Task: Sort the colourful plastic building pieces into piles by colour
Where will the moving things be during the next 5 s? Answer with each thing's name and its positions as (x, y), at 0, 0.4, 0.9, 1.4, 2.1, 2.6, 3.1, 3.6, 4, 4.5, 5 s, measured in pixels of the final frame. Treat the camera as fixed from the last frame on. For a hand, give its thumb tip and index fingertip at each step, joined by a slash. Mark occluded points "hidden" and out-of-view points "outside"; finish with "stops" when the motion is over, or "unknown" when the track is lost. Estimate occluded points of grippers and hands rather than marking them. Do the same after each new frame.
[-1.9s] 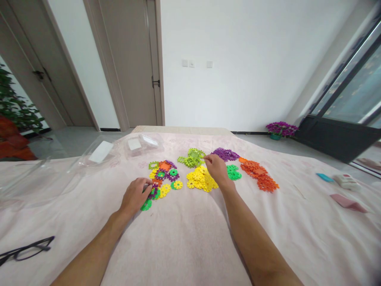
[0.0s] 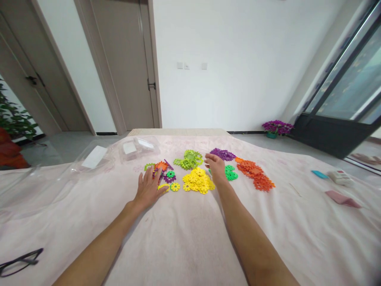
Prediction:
purple gear ring: (198, 158) (206, 154) stops
yellow round flake: (175, 187) (175, 187) (175, 187) (169, 191) (168, 191) (170, 189) (195, 171) hidden hidden hidden hidden
green round flake: (169, 189) (169, 189) (169, 189) (169, 189) (169, 189) (169, 189) (169, 189) (169, 189) (169, 190) (197, 166) (213, 170)
left hand: (167, 185)/(161, 169) (174, 175)/(170, 163) (164, 182)/(163, 180) unknown
right hand: (207, 160)/(206, 155) (191, 170)/(186, 167) (176, 183)/(172, 182) (170, 195)/(168, 188) (171, 191)/(168, 187) (171, 186)/(171, 185) (199, 168)/(198, 170) (172, 188)/(174, 184) (171, 192)/(169, 186) (200, 164)/(197, 162) (216, 161)/(212, 159)

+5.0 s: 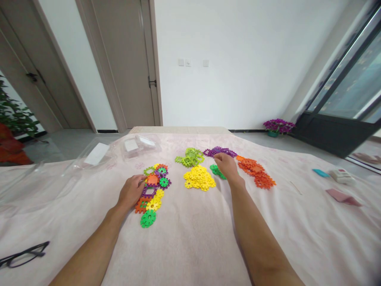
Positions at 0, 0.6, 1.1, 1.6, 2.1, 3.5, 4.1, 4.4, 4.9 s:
green round flake: (164, 182) (164, 182) (163, 183) (165, 183) (171, 178) hidden hidden hidden hidden
yellow round flake: hidden hidden hidden hidden hidden (167, 196) (195, 170) hidden hidden
left hand: (144, 181)/(147, 178) (145, 181)/(148, 177) (146, 181)/(149, 178) (149, 182)/(150, 178) (156, 187)/(155, 185) (148, 181)/(151, 179) (146, 227)/(161, 188) (155, 216)/(162, 181) (159, 193)/(157, 176)
right hand: (218, 159)/(214, 157) (165, 187)/(162, 179) (164, 188)/(162, 178) (164, 189)/(163, 181) (174, 178)/(170, 176) (168, 200)/(169, 194) (194, 169)/(193, 168) (177, 178)/(174, 175) (175, 180)/(172, 178)

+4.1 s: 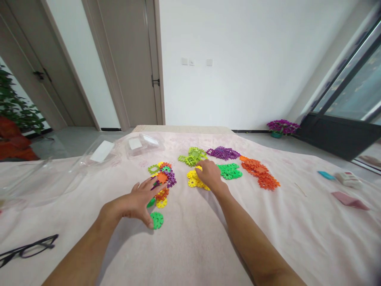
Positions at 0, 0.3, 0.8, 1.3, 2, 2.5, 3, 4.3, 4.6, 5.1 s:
purple gear ring: (171, 178) (171, 178) (172, 178) (207, 154) (210, 152) (210, 152) (210, 152) hidden hidden hidden
purple gear piece: hidden (172, 180) (172, 180) (172, 180) (172, 180) (172, 179) (171, 180) (210, 153) stops
left hand: (150, 224)/(164, 186) (158, 214)/(165, 180) (162, 191)/(160, 174) (152, 222)/(161, 181) (166, 194)/(161, 171) (168, 167)/(169, 164) (166, 174)/(165, 170) (175, 184)/(176, 177) (156, 232)/(166, 185) (164, 208)/(161, 182)
right hand: (197, 168)/(196, 167) (180, 177)/(177, 174) (179, 179)/(175, 177) (211, 158)/(209, 155) (181, 176)/(175, 169) (173, 185)/(170, 182) (173, 183)/(172, 183) (208, 159)/(207, 154) (185, 171)/(181, 165) (171, 192)/(169, 184)

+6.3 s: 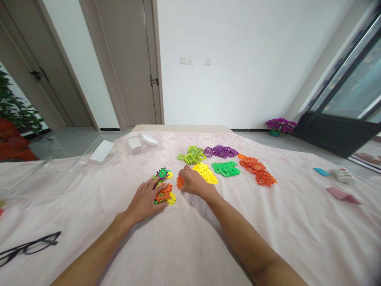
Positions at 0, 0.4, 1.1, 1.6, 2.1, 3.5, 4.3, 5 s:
orange toothed plate: (180, 183) (197, 165) (232, 168) (256, 171) (256, 171) hidden hidden hidden
left hand: (165, 202)/(167, 186) (165, 199)/(166, 186) (157, 188)/(161, 183) (150, 182)/(153, 179) (151, 186)/(155, 179) (158, 189)/(157, 177) (165, 179)/(164, 171) (160, 209)/(159, 187)
right hand: (182, 185)/(180, 179) (198, 171)/(195, 161) (238, 156)/(244, 149) (169, 187)/(169, 179) (169, 189)/(172, 180) unknown

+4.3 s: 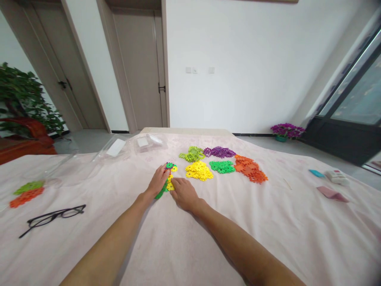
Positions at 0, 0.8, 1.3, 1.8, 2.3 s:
left hand: (167, 171)/(167, 165) (162, 195)/(162, 178) (162, 191)/(163, 179) (161, 190)/(160, 185) (159, 189)/(159, 188)
right hand: (172, 191)/(170, 183) (173, 188)/(175, 184) (173, 187)/(173, 185) (174, 186)/(174, 185) (179, 182)/(179, 187)

